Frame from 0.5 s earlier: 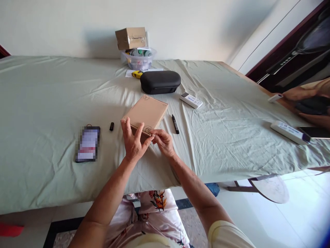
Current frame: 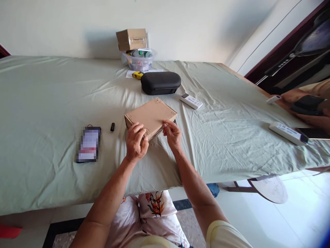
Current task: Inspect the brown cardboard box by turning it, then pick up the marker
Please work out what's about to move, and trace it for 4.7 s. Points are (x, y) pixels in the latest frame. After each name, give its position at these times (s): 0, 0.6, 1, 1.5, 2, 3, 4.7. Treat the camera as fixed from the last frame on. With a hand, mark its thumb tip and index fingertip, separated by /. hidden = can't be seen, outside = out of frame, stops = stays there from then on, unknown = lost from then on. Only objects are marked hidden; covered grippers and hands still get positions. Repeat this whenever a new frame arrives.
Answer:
left hand: (145, 137)/(146, 130) (130, 130)/(134, 126) (129, 127)/(125, 119) (133, 127)/(124, 119) (133, 128)/(126, 123) (146, 131)/(120, 121) (133, 126)/(124, 119)
right hand: (163, 123)/(161, 122) (177, 120)/(173, 124) (173, 122)/(170, 124) (163, 126)/(166, 119) (161, 131)/(162, 126) (150, 131)/(172, 116) (167, 128)/(166, 117)

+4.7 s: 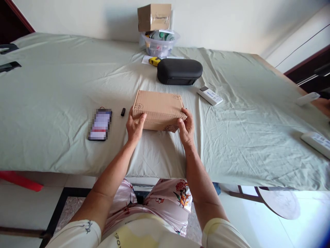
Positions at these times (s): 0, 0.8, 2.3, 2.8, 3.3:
flat brown cardboard box: (159, 110) (157, 108) (153, 107) stops
black marker: hidden hidden (193, 126) (195, 125) (206, 120)
left hand: (145, 113)/(136, 106) (142, 112)/(134, 105) (137, 110)/(130, 107) stops
right hand: (179, 119)/(180, 108) (180, 116)/(179, 107) (192, 125)/(188, 123) (194, 123)/(190, 122) (204, 119)/(200, 116)

